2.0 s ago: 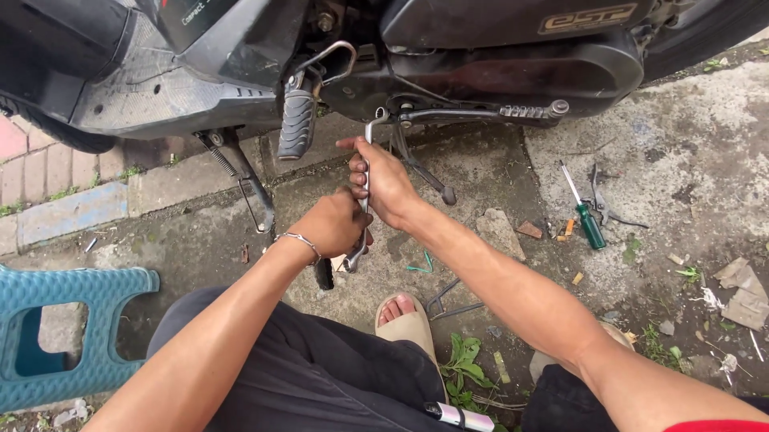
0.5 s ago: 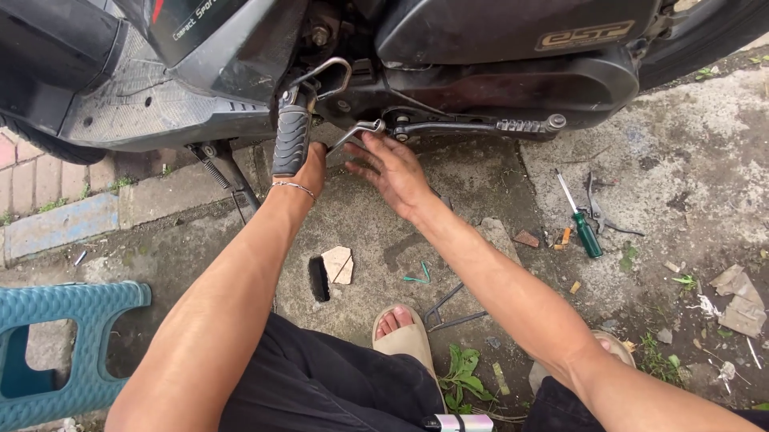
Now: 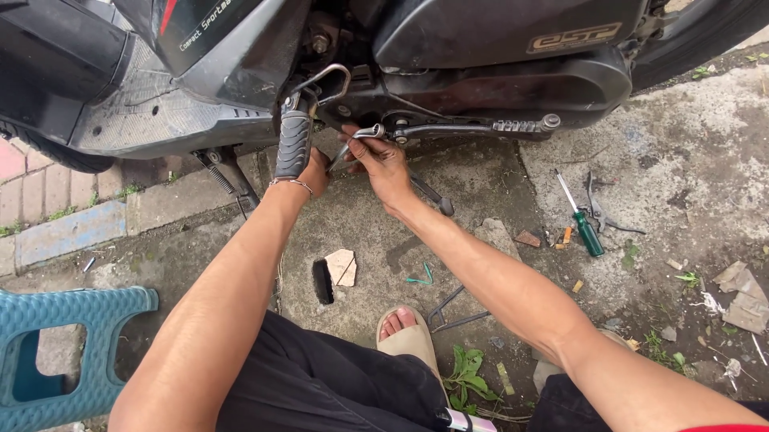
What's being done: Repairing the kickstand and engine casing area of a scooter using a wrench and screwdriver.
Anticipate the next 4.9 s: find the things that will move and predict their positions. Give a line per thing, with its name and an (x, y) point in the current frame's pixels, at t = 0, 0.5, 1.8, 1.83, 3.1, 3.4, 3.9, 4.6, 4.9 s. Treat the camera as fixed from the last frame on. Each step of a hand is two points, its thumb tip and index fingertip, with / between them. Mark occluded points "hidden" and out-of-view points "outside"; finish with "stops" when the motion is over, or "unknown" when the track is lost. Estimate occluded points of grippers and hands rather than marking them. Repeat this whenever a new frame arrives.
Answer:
silver offset ring wrench: (334, 163) (338, 182) (373, 179) (373, 177) (376, 190) (374, 187) (375, 184) (374, 172) (375, 159)
left hand: (318, 114)/(322, 107) (349, 214)/(337, 203) (394, 186)/(393, 215) (391, 185)/(391, 211) (401, 202)/(380, 225) (400, 200)/(376, 208) (391, 200)/(371, 204) (396, 170)/(375, 185) (395, 156)/(381, 173)
right hand: (349, 142)/(346, 128) (335, 142)/(331, 140) (368, 116)/(352, 124) (368, 115)/(353, 123) (372, 122)/(351, 111) (369, 125)/(356, 123) (373, 121)/(365, 122) (374, 121)/(360, 120) (371, 120)/(359, 119)

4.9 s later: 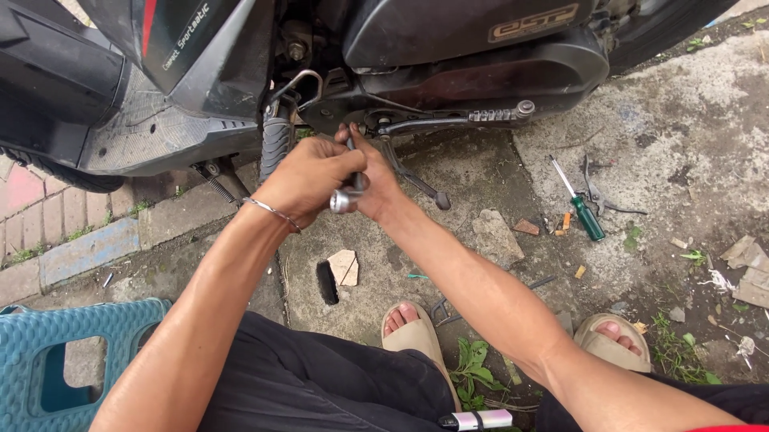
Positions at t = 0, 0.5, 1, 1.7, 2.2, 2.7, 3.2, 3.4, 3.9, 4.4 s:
silver offset ring wrench: (356, 167) (366, 180) (335, 192) (326, 167) (366, 222) (355, 206) (353, 205) (351, 209) (331, 168) (330, 155)
left hand: (374, 163)/(360, 181) (383, 172)/(363, 183) (336, 214)/(334, 215) (342, 189)/(331, 190) (372, 205)/(373, 212) (366, 180)/(366, 201) (364, 178)/(364, 203) (360, 200)/(355, 216) (332, 174)/(330, 168) (334, 172)/(331, 168)
right hand: (350, 128)/(338, 127) (352, 121)/(343, 127) (351, 135)/(337, 138) (330, 148)/(320, 143) (352, 148)/(341, 159) (353, 130)/(337, 138) (355, 129)/(340, 132) (353, 135)/(340, 136) (346, 142)/(338, 132) (375, 151)/(377, 148)

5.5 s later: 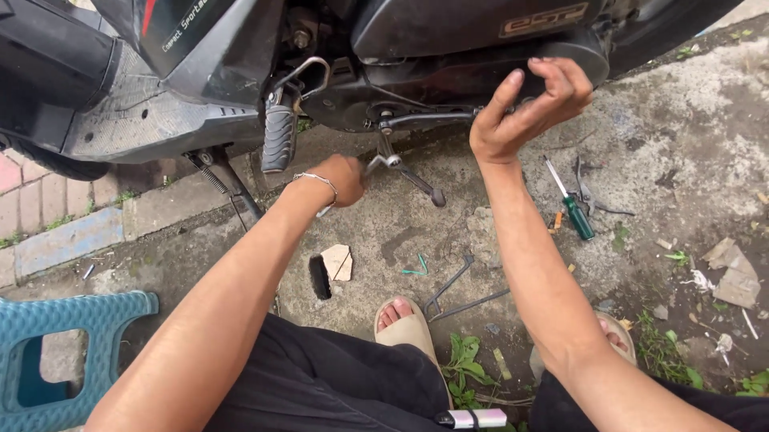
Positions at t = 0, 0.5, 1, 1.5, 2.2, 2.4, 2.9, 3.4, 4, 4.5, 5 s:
silver offset ring wrench: (357, 178) (337, 145) (345, 144) (344, 135) (347, 169) (352, 216) (344, 184) (349, 174) (345, 163) (336, 163) (332, 144)
left hand: (361, 184)/(354, 191) (366, 139)/(358, 150) (370, 140)/(359, 151) (370, 137)/(350, 147) (347, 193)/(338, 195) (364, 220)/(358, 177) (344, 187)/(337, 160) (342, 163)/(336, 153) (356, 178)/(350, 171) (339, 181)/(326, 170) (328, 166)/(324, 138)
right hand: (522, 78)/(530, 71) (547, 85)/(545, 76) (552, 78)/(547, 71) (543, 77)/(538, 67) (378, 173)/(361, 174) (359, 146)/(342, 159) (339, 116)/(340, 142) (347, 116)/(350, 145) (350, 148)/(342, 149) (335, 151)/(335, 144) (331, 140)/(336, 149)

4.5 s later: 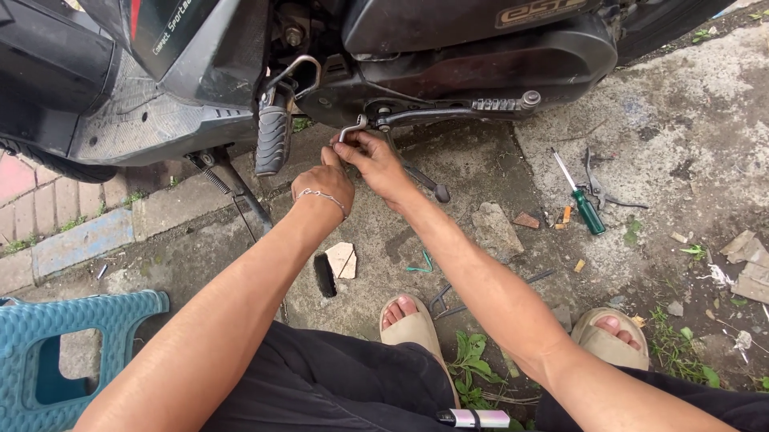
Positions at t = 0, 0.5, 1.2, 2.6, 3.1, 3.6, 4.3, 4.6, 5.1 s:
silver offset ring wrench: (334, 156) (330, 137) (311, 163) (354, 178) (357, 174) (359, 179) (357, 178) (369, 159) (407, 169)
left hand: (339, 175)/(325, 163) (328, 159)/(323, 130) (342, 164)/(326, 137) (375, 188)/(382, 201) (370, 184)/(376, 206) (376, 192)/(376, 216) (375, 192)/(372, 222) (381, 173)/(380, 186) (427, 183)/(436, 189)
right hand: (332, 144)/(331, 136) (327, 133)/(333, 141) (305, 157)/(309, 161) (335, 120)/(311, 123) (342, 114)/(328, 118) (340, 115)/(331, 119) (341, 117)/(337, 124) (359, 104)/(358, 111) (369, 135)/(368, 156)

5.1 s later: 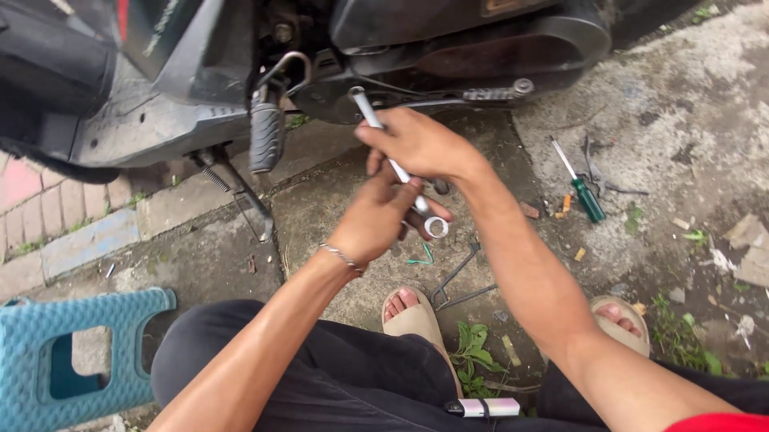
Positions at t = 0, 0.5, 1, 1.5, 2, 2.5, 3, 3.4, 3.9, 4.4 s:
silver offset ring wrench: (396, 166) (396, 146) (411, 128) (389, 66) (354, 78) (360, 88) (312, 168) (319, 197) (338, 164) (322, 144)
left hand: (415, 179)/(425, 184) (425, 159)/(433, 177) (423, 165)/(441, 187) (459, 247)/(454, 257) (324, 173)/(327, 145) (338, 175)/(345, 116) (336, 162)/(337, 127) (339, 120)/(343, 139) (347, 167)/(333, 146) (339, 172)/(321, 137)
right hand: (358, 133)/(359, 153) (352, 121)/(351, 102) (346, 102)/(335, 112) (345, 90)/(332, 105) (324, 101)/(334, 121) (341, 95)/(349, 72) (335, 193)/(329, 197) (322, 261)/(298, 252) (322, 245)/(321, 239) (311, 238)/(314, 232)

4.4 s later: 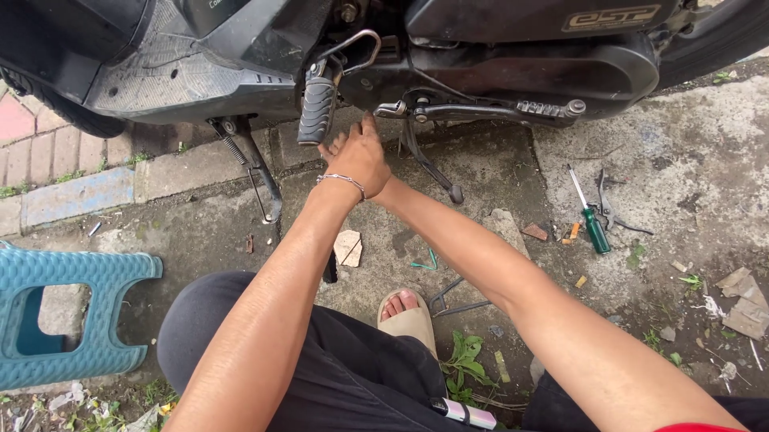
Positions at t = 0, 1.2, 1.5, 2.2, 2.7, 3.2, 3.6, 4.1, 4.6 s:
silver offset ring wrench: (357, 130) (422, 157) (461, 85) (443, 77) (440, 73) (423, 137) (368, 160) (368, 122) (367, 113)
left hand: (370, 160)/(357, 122) (400, 126)/(399, 132) (381, 121)/(391, 108) (382, 128)/(395, 114) (379, 136)/(396, 117) (383, 105)/(394, 114) (387, 127)/(389, 113) (382, 131)/(385, 101) (364, 122)/(365, 95)
right hand: (331, 222)/(334, 217) (482, 182)/(442, 204) (580, 41)/(512, 85) (530, 16)/(480, 64) (516, 11)/(472, 43) (432, 193)/(410, 191) (332, 240)/(335, 237) (336, 228)/(331, 225) (337, 236)/(325, 238)

